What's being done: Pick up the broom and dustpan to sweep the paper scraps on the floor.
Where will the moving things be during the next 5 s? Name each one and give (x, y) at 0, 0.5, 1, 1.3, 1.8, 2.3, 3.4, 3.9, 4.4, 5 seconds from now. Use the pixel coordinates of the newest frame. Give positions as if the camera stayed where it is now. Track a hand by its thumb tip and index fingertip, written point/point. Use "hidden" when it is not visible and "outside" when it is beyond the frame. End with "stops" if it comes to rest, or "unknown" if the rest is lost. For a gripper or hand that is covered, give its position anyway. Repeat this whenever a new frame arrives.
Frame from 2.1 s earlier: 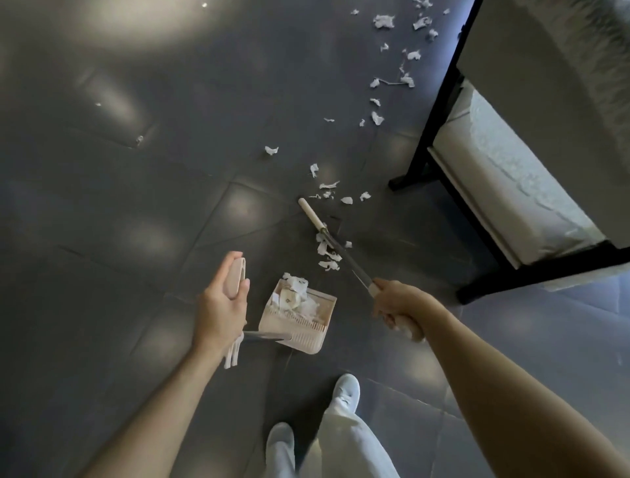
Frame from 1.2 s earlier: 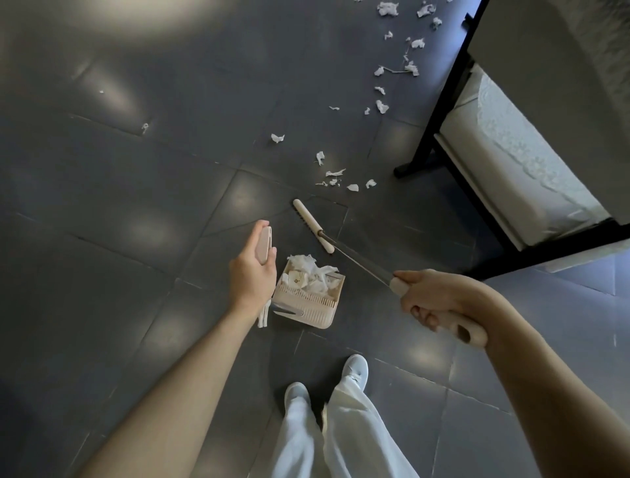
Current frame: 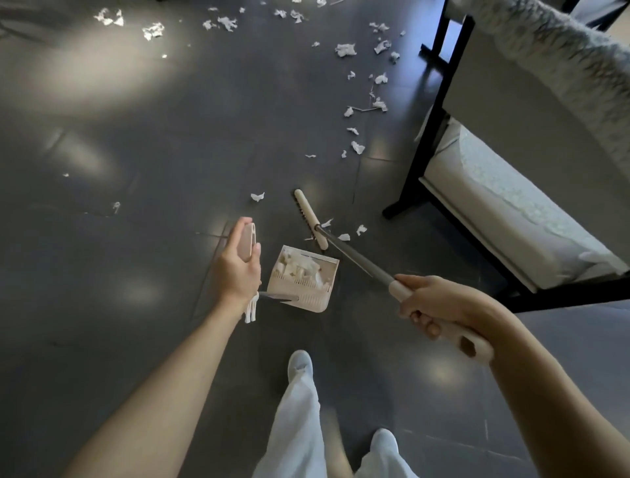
white broom with metal shaft: (358, 259) (363, 202) (329, 204) (340, 179) (319, 170) (319, 187) (217, 128) (202, 92) outside outside
beige long-handled dustpan: (302, 279) (282, 227) (285, 211) (288, 205) (280, 196) (283, 198) (187, 147) (170, 93) outside outside
pile of white paper scraps: (300, 268) (282, 218) (286, 203) (288, 196) (280, 190) (282, 190) (185, 138) (162, 84) outside outside
small curled paper scrap: (257, 197) (257, 197) (257, 197) (257, 197) (257, 197) (257, 197) (185, 126) hidden hidden hidden
left hand: (255, 244)/(251, 220) (251, 179)/(250, 159) (259, 162)/(260, 144) (249, 168)/(248, 149) (237, 168)/(236, 147) (234, 162)/(232, 142) (148, 107)/(144, 91) (138, 61)/(134, 47) outside outside
right hand: (400, 311)/(382, 282) (379, 239)/(376, 228) (355, 237)/(347, 221) (371, 210)/(365, 193) (351, 194)/(342, 188) (357, 207)/(341, 203) (239, 142)/(240, 148) (225, 107)/(218, 101) outside outside

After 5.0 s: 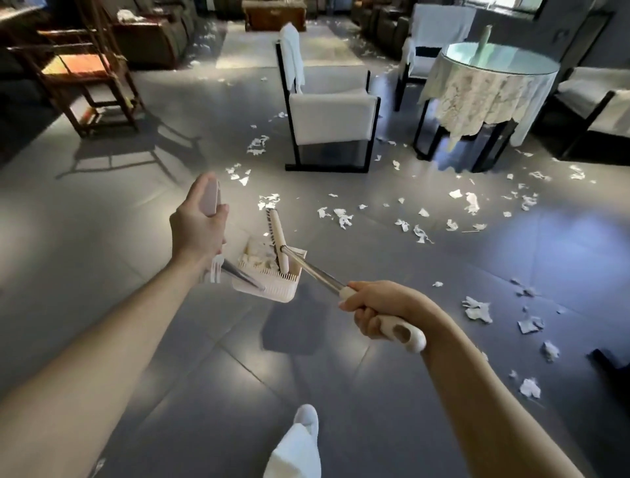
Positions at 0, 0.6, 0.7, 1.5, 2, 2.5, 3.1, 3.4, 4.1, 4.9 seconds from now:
white broom with metal shaft: (319, 274) (261, 98) (254, 79) (225, 32) (238, 12) (250, 1) outside outside outside outside
beige long-handled dustpan: (270, 270) (238, 102) (233, 83) (212, 33) (229, 12) (245, 1) outside outside outside outside
pile of white paper scraps: (262, 255) (234, 91) (230, 72) (210, 25) (226, 5) outside outside outside outside outside
left hand: (220, 204)/(211, 173) (207, 60)/(200, 41) (201, 44)/(194, 25) (200, 7)/outside outside outside outside outside outside outside
right hand: (343, 308)/(335, 283) (274, 113)/(268, 110) (266, 94)/(261, 89) (230, 40)/(230, 40) (243, 19)/(242, 17) (252, 9)/(252, 5) (285, 1)/(284, 0) outside outside outside

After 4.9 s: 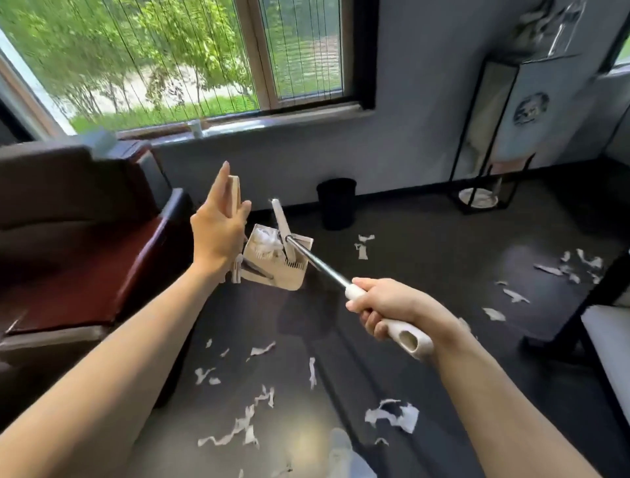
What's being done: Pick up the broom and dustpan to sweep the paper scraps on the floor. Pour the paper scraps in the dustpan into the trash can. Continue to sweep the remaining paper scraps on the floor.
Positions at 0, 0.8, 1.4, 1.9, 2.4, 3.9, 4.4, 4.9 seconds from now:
white broom with metal shaft: (323, 266) (303, 127) (335, 108) (346, 105) (347, 111) (360, 129) (360, 127) (350, 159)
beige long-handled dustpan: (277, 258) (281, 116) (300, 111) (319, 108) (323, 112) (327, 107) (321, 121) (313, 137)
pile of white paper scraps: (267, 243) (278, 106) (305, 107) (322, 108) (327, 115) (335, 126) hidden hidden
left hand: (246, 202)/(221, 163) (276, 90)/(274, 72) (309, 96)/(318, 85) (333, 131)/(334, 117) (332, 143)/(338, 129) (332, 146)/(343, 136) unknown
right hand: (350, 305)/(348, 274) (308, 142)/(316, 138) (334, 124)/(341, 123) (343, 121)/(352, 120) (342, 127)/(351, 127) (355, 141)/(363, 144) (352, 138)/(361, 143) (329, 174)/(348, 178)

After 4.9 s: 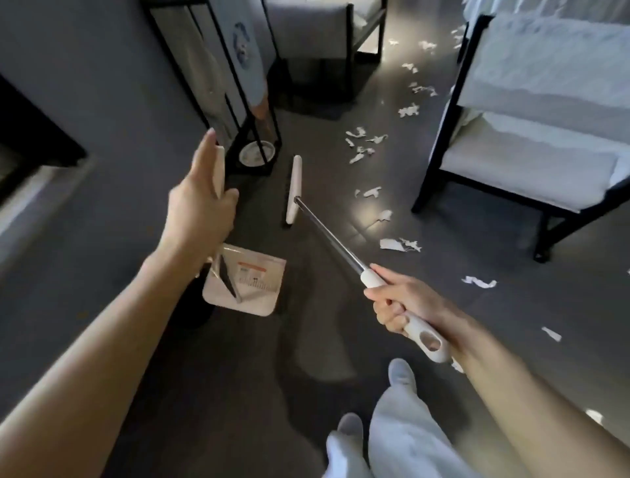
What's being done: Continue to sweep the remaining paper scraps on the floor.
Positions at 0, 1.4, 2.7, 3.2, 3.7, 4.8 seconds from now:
white broom with metal shaft: (337, 241) outside outside outside outside outside
beige long-handled dustpan: (245, 281) outside outside outside outside outside
left hand: (225, 183)/(198, 119) outside outside outside outside outside
right hand: (363, 294)/(362, 265) outside outside outside outside outside

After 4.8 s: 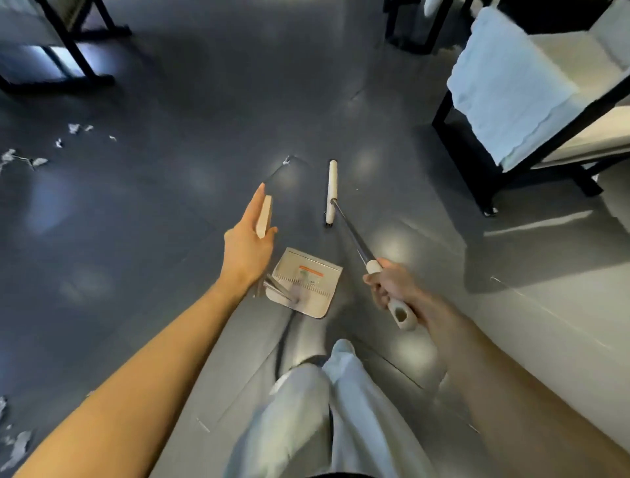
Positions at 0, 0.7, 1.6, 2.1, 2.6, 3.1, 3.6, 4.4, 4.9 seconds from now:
white broom with metal shaft: (354, 235) (345, 173) (387, 102) (360, 75) (307, 54) (266, 41) outside outside outside
beige long-handled dustpan: (304, 283) (315, 178) (334, 114) (344, 97) (281, 75) (252, 52) (199, 2) outside outside
left hand: (271, 228)/(259, 181) (284, 134)/(275, 104) (314, 85)/(313, 59) (313, 71)/(308, 47) (253, 57)/(241, 34) (224, 36)/(214, 12) outside outside outside
right hand: (365, 280)/(371, 258) (367, 198)/(363, 187) (401, 122)/(399, 118) (380, 93)/(373, 83) (327, 70)/(322, 66) (289, 42)/(283, 48) outside outside outside

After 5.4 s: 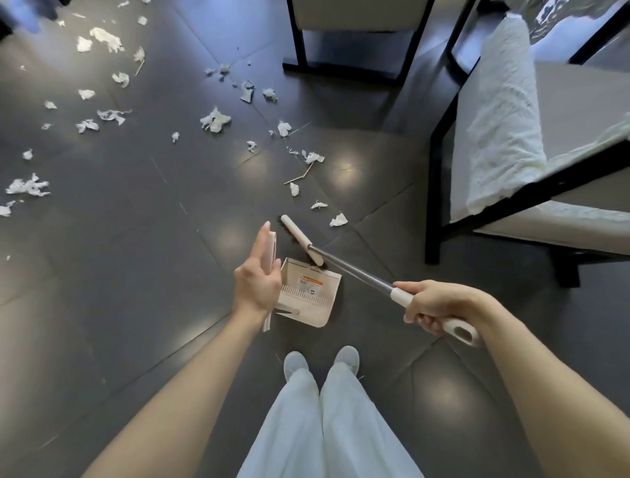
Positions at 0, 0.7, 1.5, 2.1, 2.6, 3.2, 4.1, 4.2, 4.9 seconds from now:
white broom with metal shaft: (354, 271) (341, 234) (331, 132) (322, 98) (285, 47) (251, 40) outside outside outside
beige long-handled dustpan: (307, 293) (297, 260) (275, 192) (286, 112) (256, 85) (207, 47) (194, 4) outside outside
white paper scrap: (339, 220) (325, 230) hidden hidden hidden hidden hidden hidden hidden
left hand: (276, 263)/(264, 224) (270, 218)/(258, 181) (243, 158)/(228, 120) (250, 80)/(235, 49) (225, 57)/(207, 27) (175, 17)/outside outside outside outside
right hand: (409, 317)/(387, 285) (377, 274)/(363, 250) (366, 165)/(354, 146) (354, 113)/(342, 117) (319, 63)/(307, 65) (277, 59)/(276, 64) outside outside outside

